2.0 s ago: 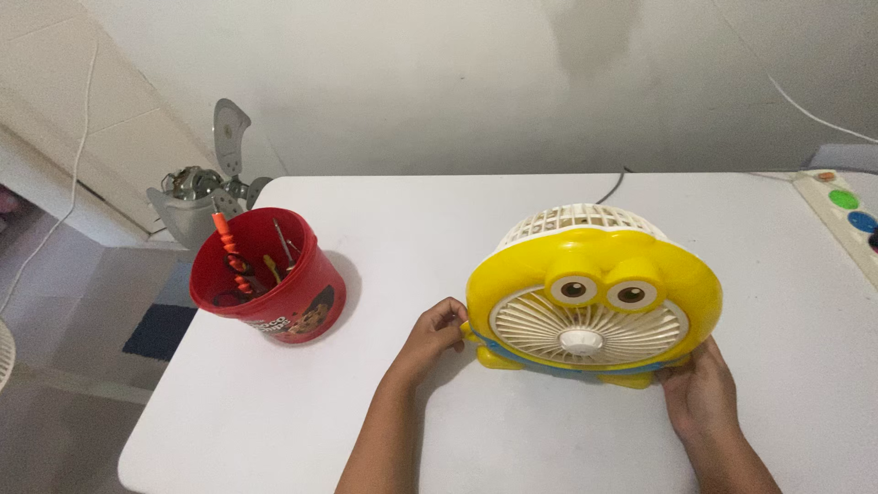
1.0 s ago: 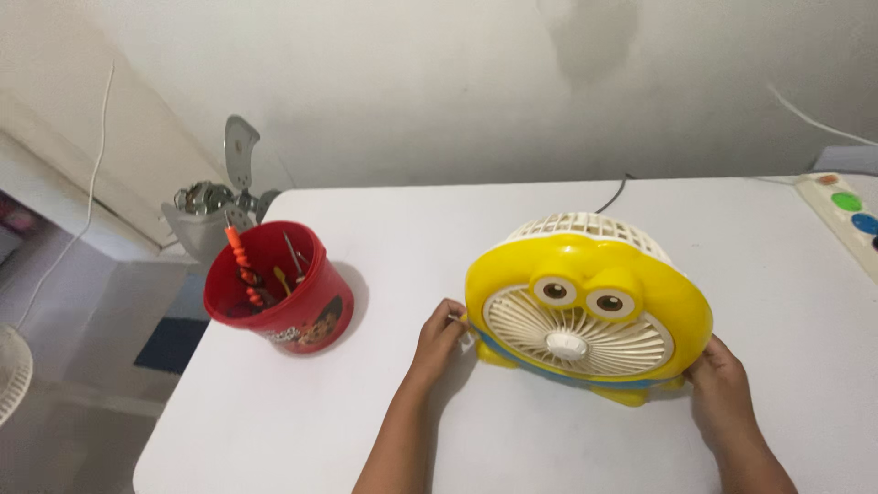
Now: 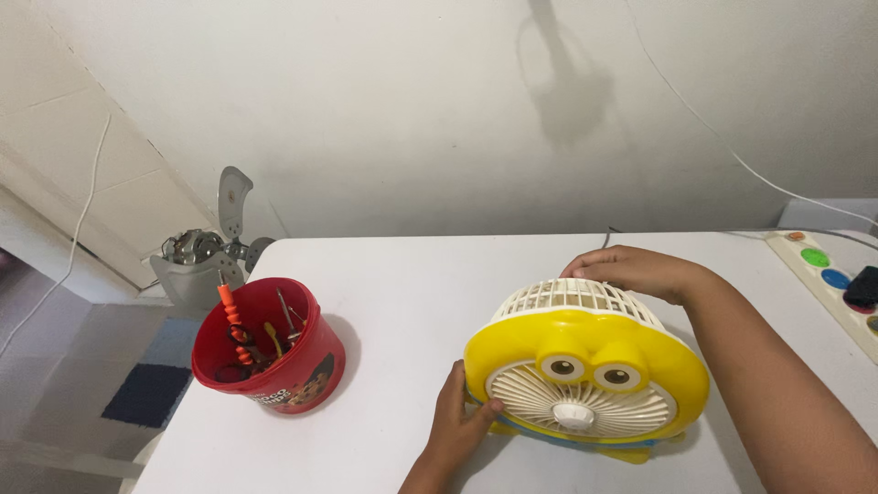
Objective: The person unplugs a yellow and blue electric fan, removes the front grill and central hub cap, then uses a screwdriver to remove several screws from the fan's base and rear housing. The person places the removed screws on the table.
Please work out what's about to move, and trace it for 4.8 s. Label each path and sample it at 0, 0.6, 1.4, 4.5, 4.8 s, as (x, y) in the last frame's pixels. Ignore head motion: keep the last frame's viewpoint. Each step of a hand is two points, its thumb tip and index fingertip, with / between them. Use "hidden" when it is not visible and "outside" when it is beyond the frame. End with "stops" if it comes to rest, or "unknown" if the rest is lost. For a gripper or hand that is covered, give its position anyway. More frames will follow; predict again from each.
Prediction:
yellow and blue electric fan: (586, 368) (589, 366) (583, 362) (580, 348) (580, 348)
right hand: (568, 277)/(563, 287) (579, 279)/(566, 288) (580, 287)/(565, 288) outside outside

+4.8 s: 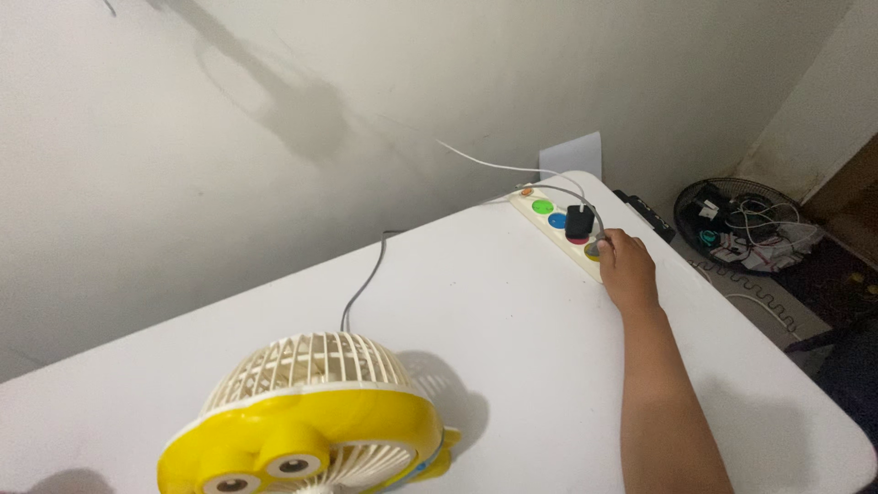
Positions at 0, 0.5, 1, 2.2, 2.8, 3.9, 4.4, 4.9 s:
grey power plug with cord: (595, 248) (590, 246) (592, 243) (610, 211) (573, 265) hidden hidden hidden
left hand: (419, 483)/(395, 440) (604, 326)/(589, 287) (601, 275)/(580, 249) (603, 309)/(578, 266) outside outside outside outside
right hand: (602, 244)/(604, 238) (595, 243)/(598, 233) (599, 241)/(600, 233) (622, 211)/(619, 203) (594, 255)/(573, 256) (486, 384)/(483, 369) outside outside

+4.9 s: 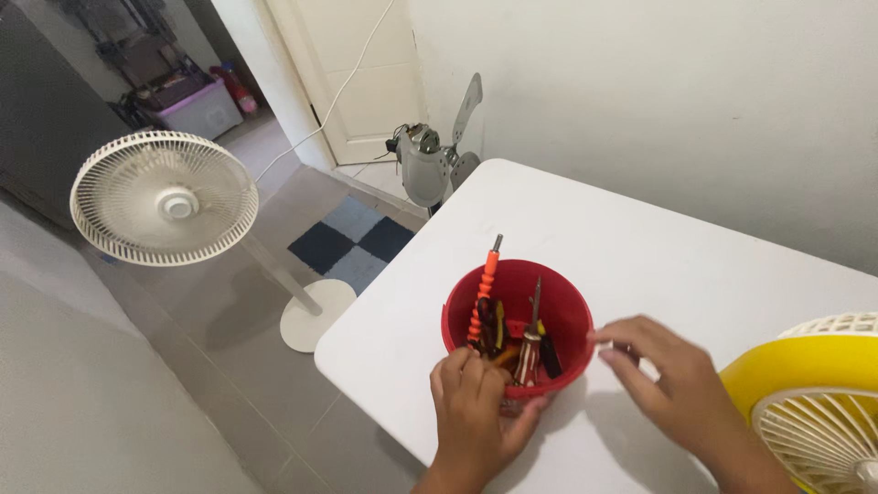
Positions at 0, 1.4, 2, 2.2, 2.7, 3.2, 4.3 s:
yellow and blue electric fan: (816, 419) (816, 419) (816, 419) (816, 419) (816, 419) (816, 419) outside
red plastic tool bucket: (517, 333) (518, 334) (498, 326) (495, 321) (474, 316) (486, 310) (486, 310)
black and yellow screwdriver: (546, 349) hidden (708, 479) outside outside outside outside
left hand: (539, 403)/(504, 378) (534, 395)/(500, 374) (531, 387)/(498, 365) (532, 381)/(499, 357) (511, 379)/(478, 361) (662, 460)/(622, 386) (761, 476)/(750, 432)
right hand: (604, 361)/(593, 341) (551, 304)/(545, 299) (770, 451)/(751, 434) outside outside outside outside

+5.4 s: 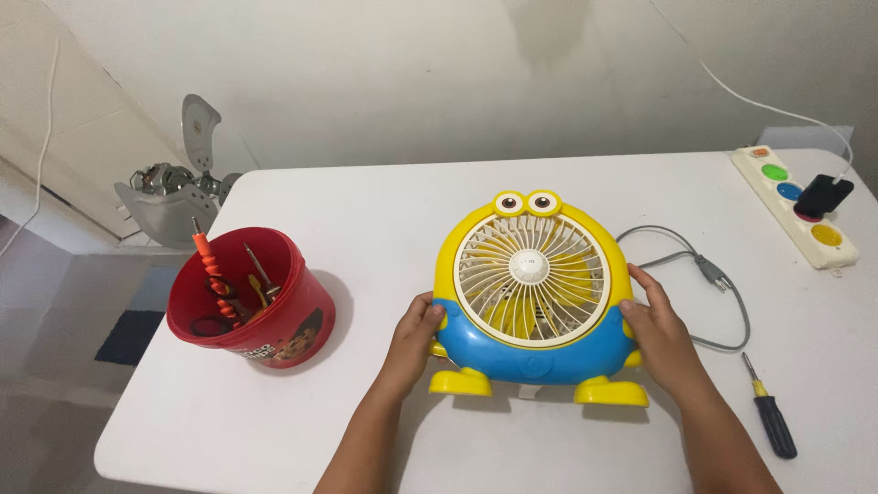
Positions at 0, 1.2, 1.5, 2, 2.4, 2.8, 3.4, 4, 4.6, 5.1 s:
left hand: (439, 305)/(450, 300) (505, 270)/(513, 239) (505, 269)/(516, 241) (508, 270)/(515, 244) (510, 273)/(512, 245) (518, 276)/(506, 243) (503, 265)/(515, 241) (510, 271)/(511, 240) (505, 265)/(513, 241) (514, 273)/(506, 239)
right hand: (625, 301)/(632, 270) (521, 278)/(536, 250) (519, 275)/(533, 248) (519, 278)/(531, 250) (523, 278)/(527, 247) (530, 271)/(521, 246) (515, 275)/(532, 254) (526, 272)/(526, 247) (521, 273)/(530, 249) (533, 266)/(519, 241)

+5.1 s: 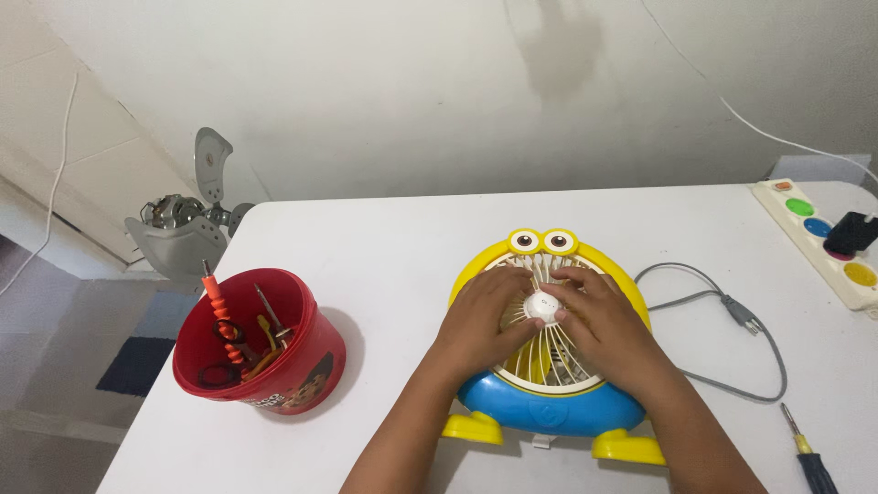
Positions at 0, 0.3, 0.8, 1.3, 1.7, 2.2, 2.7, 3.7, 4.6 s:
left hand: (541, 324)/(530, 286) (541, 326)/(529, 291) (538, 332)/(544, 288) (524, 317)/(530, 290) (528, 318)/(542, 288) (529, 321)/(532, 289) (529, 322)/(529, 284) (532, 325)/(530, 285) (528, 318)/(529, 283)
right hand: (560, 315)/(543, 286) (561, 312)/(543, 286) (541, 324)/(559, 298) (554, 317)/(546, 289) (541, 327)/(560, 299) (551, 321)/(550, 291) stops

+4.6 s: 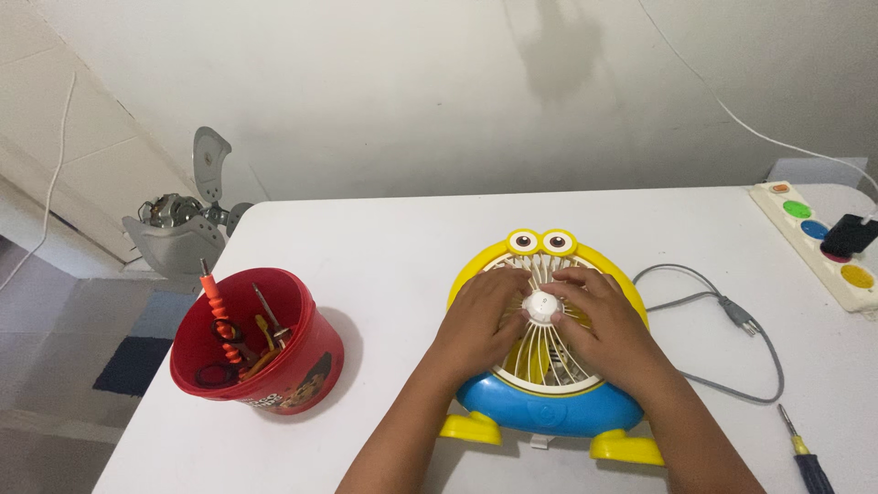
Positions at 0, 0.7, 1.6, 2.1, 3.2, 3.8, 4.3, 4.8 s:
right hand: (555, 318)/(544, 288) (564, 312)/(564, 294) (557, 322)/(543, 289) (541, 326)/(555, 294) (551, 324)/(549, 290) (552, 325)/(549, 289) (568, 310)/(558, 280) (543, 328)/(556, 289)

